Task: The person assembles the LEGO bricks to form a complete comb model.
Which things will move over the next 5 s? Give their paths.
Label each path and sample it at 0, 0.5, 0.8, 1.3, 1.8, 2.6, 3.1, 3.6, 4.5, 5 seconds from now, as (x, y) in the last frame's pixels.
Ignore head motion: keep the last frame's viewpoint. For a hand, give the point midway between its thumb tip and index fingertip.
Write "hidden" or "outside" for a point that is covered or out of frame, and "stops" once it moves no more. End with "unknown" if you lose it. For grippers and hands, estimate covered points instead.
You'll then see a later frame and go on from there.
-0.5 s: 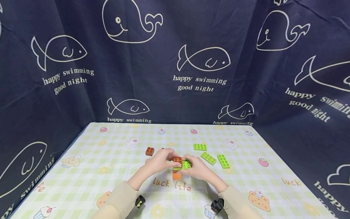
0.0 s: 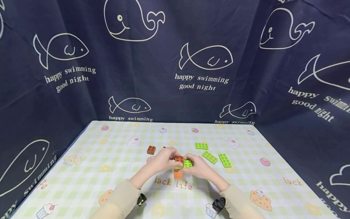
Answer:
right hand: (184, 168) (184, 168) (184, 168) (183, 168) (184, 166) (196, 161) (204, 156) (209, 153) (213, 154) (213, 157)

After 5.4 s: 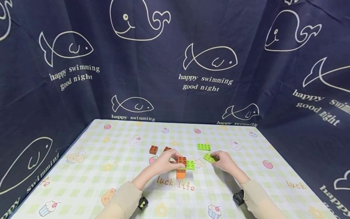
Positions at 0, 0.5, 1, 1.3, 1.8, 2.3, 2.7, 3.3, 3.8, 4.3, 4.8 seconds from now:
lime green 2x4 LEGO plate: (211, 159) (211, 160) (210, 160) (209, 157) (205, 153) (203, 150) (199, 151) (194, 153) (190, 155) (188, 157) (188, 159)
right hand: (215, 161) (212, 163) (212, 161) (211, 158) (207, 153) (204, 151) (199, 151) (193, 153) (190, 155) (188, 157) (188, 159)

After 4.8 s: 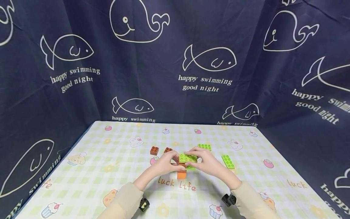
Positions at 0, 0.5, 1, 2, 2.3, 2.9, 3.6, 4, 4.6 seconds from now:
left hand: (186, 166) (185, 166) (186, 167) (186, 167) (186, 167) (186, 167) (186, 166) (180, 160) (178, 152)

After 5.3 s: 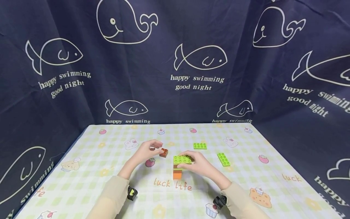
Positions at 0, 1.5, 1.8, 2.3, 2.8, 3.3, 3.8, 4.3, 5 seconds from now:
brown 2x2 LEGO brick: (148, 152) (148, 152) (149, 152) (149, 151) (149, 152) (149, 153) (150, 152) (152, 153) (157, 154)
left hand: (166, 149) (156, 147) (155, 149) (154, 152) (154, 153) (153, 155) (154, 154) (156, 154) (161, 155)

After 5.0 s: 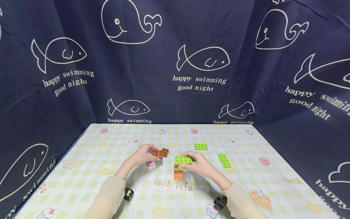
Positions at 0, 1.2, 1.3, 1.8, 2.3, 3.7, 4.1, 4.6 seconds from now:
brown 2x2 LEGO brick: (159, 154) (165, 152) (165, 152) (168, 150) (172, 150) (179, 155) stops
left hand: (162, 155) (169, 153) (169, 153) (171, 150) (176, 151) (183, 158) (184, 157) (185, 157)

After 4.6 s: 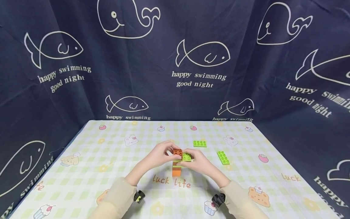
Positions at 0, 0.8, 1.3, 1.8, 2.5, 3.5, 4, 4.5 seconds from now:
right hand: (180, 160) (181, 160) (180, 160) (181, 161) (188, 160) (202, 152) (210, 148) (217, 149)

